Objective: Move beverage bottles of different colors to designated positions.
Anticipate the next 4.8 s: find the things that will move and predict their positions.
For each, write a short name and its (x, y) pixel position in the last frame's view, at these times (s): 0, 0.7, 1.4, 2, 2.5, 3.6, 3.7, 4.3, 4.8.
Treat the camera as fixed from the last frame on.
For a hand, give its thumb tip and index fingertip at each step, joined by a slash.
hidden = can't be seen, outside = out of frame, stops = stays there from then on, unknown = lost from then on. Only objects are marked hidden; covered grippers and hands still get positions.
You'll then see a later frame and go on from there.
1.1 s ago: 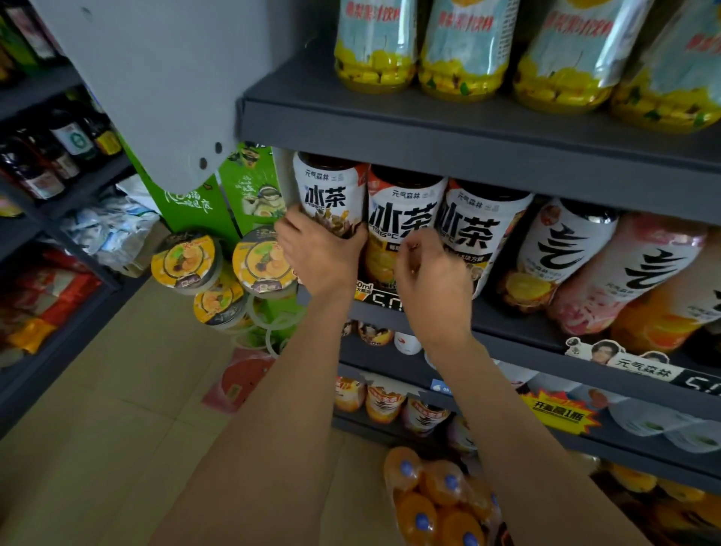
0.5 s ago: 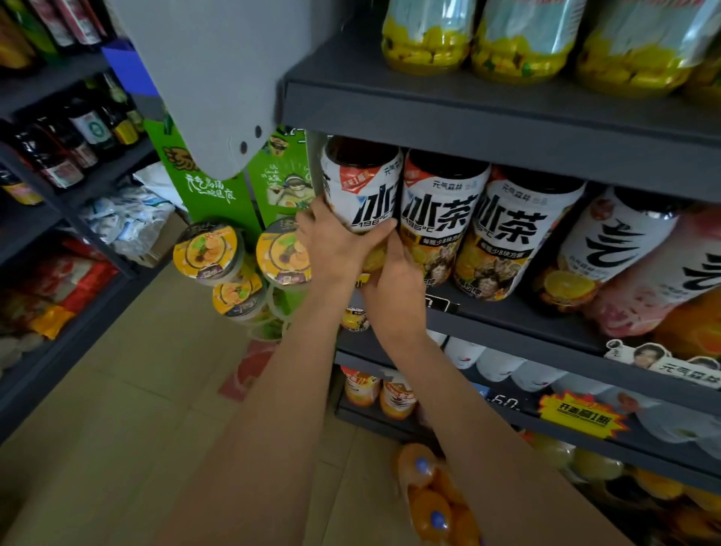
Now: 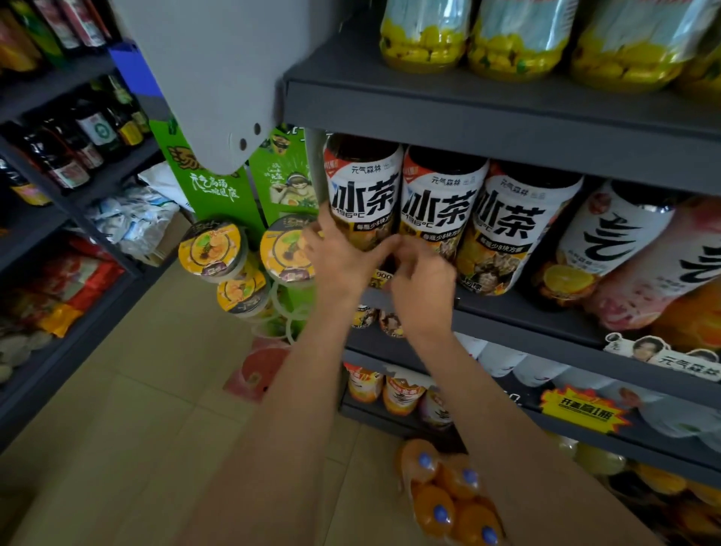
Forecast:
large iced tea bottle with white label: (439, 211) (434, 217) (434, 218) (428, 225) stops
large iced tea bottle with white label: (513, 229) (506, 227) (503, 235) (496, 244) stops
dark cola sparkling water bottle: (603, 244) (603, 244) (603, 244) (597, 248) (586, 252) (590, 258) stops
orange and green sparkling water bottle: (693, 319) (693, 319) (693, 319) (693, 319) (693, 319) (693, 319) outside outside outside
left hand: (397, 235)/(331, 202) (419, 268)/(383, 246) (453, 273)/(418, 254) (561, 313)/(536, 261) (579, 305)/(535, 261) (675, 332)/(631, 315) outside/(690, 323) outside/(672, 288) outside/(675, 291)
right hand: (410, 259)/(396, 238) (486, 259)/(535, 253) (488, 262)/(535, 263) (559, 271)/(595, 281) (615, 295)/(655, 301) outside outside outside outside

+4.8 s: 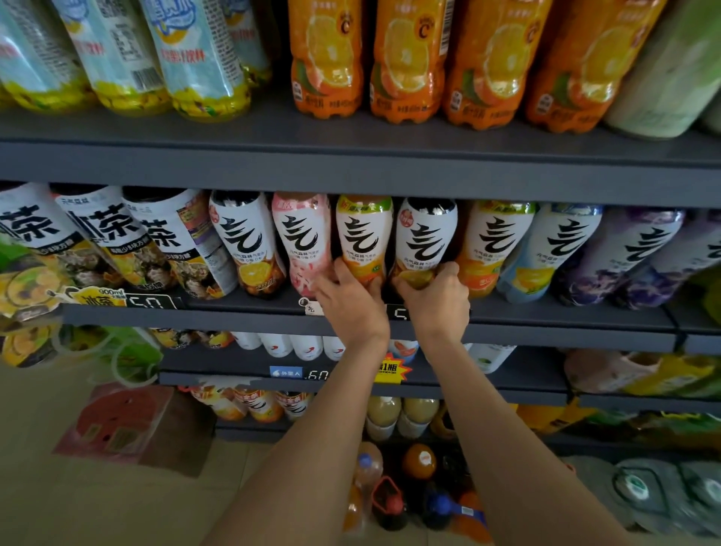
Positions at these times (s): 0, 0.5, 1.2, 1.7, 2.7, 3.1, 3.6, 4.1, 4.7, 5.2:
light blue sparkling water bottle: (551, 250) (551, 250) (546, 251) (542, 247) (569, 247) (600, 251) (637, 254) stops
purple sparkling water bottle: (617, 254) (617, 254) (617, 254) (617, 254) (604, 252) (605, 255) (608, 251) (609, 253) (612, 254) outside
purple sparkling water bottle: (674, 261) (674, 261) (674, 261) (674, 261) (674, 261) (674, 261) (675, 254) (672, 258) (675, 260) outside
left hand: (373, 275)/(336, 255) (429, 282)/(392, 256) (456, 301)/(440, 288) (489, 277)/(450, 259) (543, 282)/(502, 263) (578, 304)/(549, 289) (609, 287)/(563, 265) (604, 288)/(564, 265) (601, 288)/(562, 260) outside/(689, 245)
right hand: (398, 275)/(437, 274) (461, 267)/(495, 269) (530, 268)/(557, 270) (512, 273)/(547, 272) (573, 281)/(606, 280) (668, 287)/(679, 289) (638, 281)/(676, 276) (631, 291)/(666, 283) (633, 293)/(670, 284) outside

